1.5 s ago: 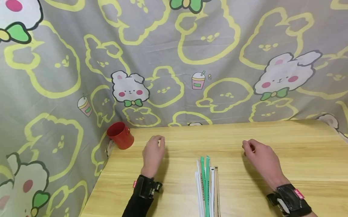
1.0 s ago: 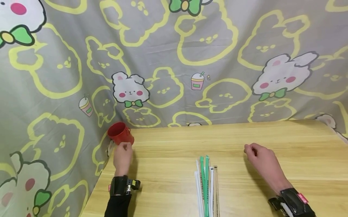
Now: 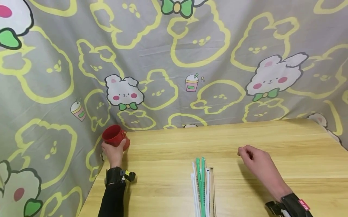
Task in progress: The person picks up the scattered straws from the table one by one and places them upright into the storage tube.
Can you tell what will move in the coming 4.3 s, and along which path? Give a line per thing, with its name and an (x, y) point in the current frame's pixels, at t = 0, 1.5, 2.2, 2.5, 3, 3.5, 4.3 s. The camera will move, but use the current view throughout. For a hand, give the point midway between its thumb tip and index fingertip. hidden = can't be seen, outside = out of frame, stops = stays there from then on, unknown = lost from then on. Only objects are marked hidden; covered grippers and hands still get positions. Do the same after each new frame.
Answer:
small red metal bucket: (115, 137) (194, 133) (205, 138) stops
left hand: (118, 140) (198, 133) (208, 139) (206, 140) (195, 160) (199, 179) (202, 180)
right hand: (243, 151) (232, 161) (230, 162) (231, 162) (229, 165) (214, 180) (219, 180)

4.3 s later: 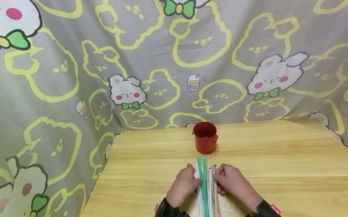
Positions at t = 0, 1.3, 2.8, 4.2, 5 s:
brown paper-wrapped straw: (216, 192) (219, 159) (213, 135) stops
white paper-wrapped straw: (199, 199) (199, 199) (199, 195) (194, 174) (193, 137)
left hand: (203, 178) (204, 179) (203, 183) (200, 157) (195, 138)
right hand: (220, 177) (228, 137) (227, 141) (221, 156) (219, 158)

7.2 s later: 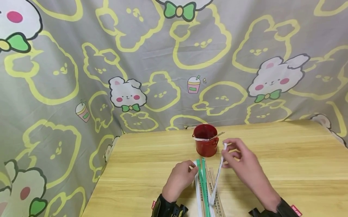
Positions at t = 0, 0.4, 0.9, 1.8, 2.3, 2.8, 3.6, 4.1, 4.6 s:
white wrapped straw with dark print: (219, 173) (227, 140) (219, 138) (216, 135) stops
white paper-wrapped straw: (198, 190) (198, 190) (198, 190) (200, 192) (200, 189) (199, 190) (200, 164) (192, 141) (196, 139)
left hand: (202, 170) (202, 170) (202, 170) (202, 178) (206, 179) (204, 178) (202, 154) (194, 143) (198, 141)
right hand: (226, 148) (253, 136) (235, 139) (228, 142) (225, 144) (226, 145) (223, 152) (221, 153) (221, 154)

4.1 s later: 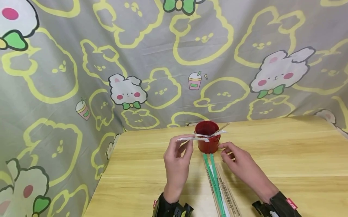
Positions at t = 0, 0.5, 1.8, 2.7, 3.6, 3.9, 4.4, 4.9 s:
white paper-wrapped straw: (194, 139) (197, 137) (199, 134) stops
brown paper-wrapped straw: (229, 193) (229, 193) (224, 196) (211, 183) (224, 151) (228, 134) (218, 133) (213, 135)
green wrapped straw: (214, 184) (214, 184) (214, 184) (214, 184) (214, 184) (204, 179) (203, 180) (202, 182)
left hand: (195, 141) (200, 139) (201, 160) (209, 171) (209, 171) (209, 175) (208, 179) (206, 179)
right hand: (223, 151) (223, 151) (216, 169) (217, 160) (248, 135) (259, 128) (237, 133) (225, 136)

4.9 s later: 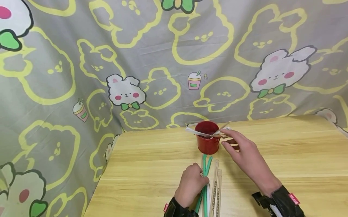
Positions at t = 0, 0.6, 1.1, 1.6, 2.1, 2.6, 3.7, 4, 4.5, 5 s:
green wrapped straw: (203, 186) (201, 185) (198, 171) (189, 138) (196, 133) (201, 129) (215, 133) stops
brown paper-wrapped straw: (219, 195) (219, 195) (219, 195) (219, 195) (219, 195) (219, 195) (222, 195) (218, 183) (220, 174) (226, 151)
left hand: (207, 180) (206, 172) (203, 158) (195, 139) (198, 131) (206, 132) (201, 162) (204, 167) stops
right hand: (225, 137) (231, 142) (229, 145) (228, 147) (227, 148) (226, 150) (217, 169) (217, 159) (220, 153) (238, 131)

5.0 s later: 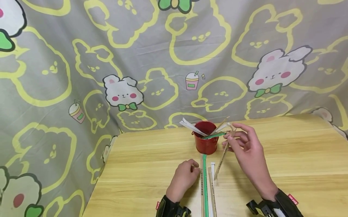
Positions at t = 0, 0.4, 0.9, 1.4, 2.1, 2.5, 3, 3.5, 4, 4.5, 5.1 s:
brown paper-wrapped straw: (225, 152) (230, 135) (220, 134) (215, 138) stops
brown paper-wrapped straw: (202, 187) (202, 187) (202, 187) (202, 186) (200, 186) (200, 186) (199, 179) (198, 166) (198, 153) (183, 138) (199, 136)
left hand: (203, 169) (203, 169) (205, 169) (207, 173) (203, 175) (203, 176) (205, 174) (202, 166) (204, 154) (189, 139) (197, 136)
right hand: (236, 131) (256, 126) (236, 133) (225, 138) (223, 143) (223, 144) (223, 143) (222, 144) (219, 146) stops

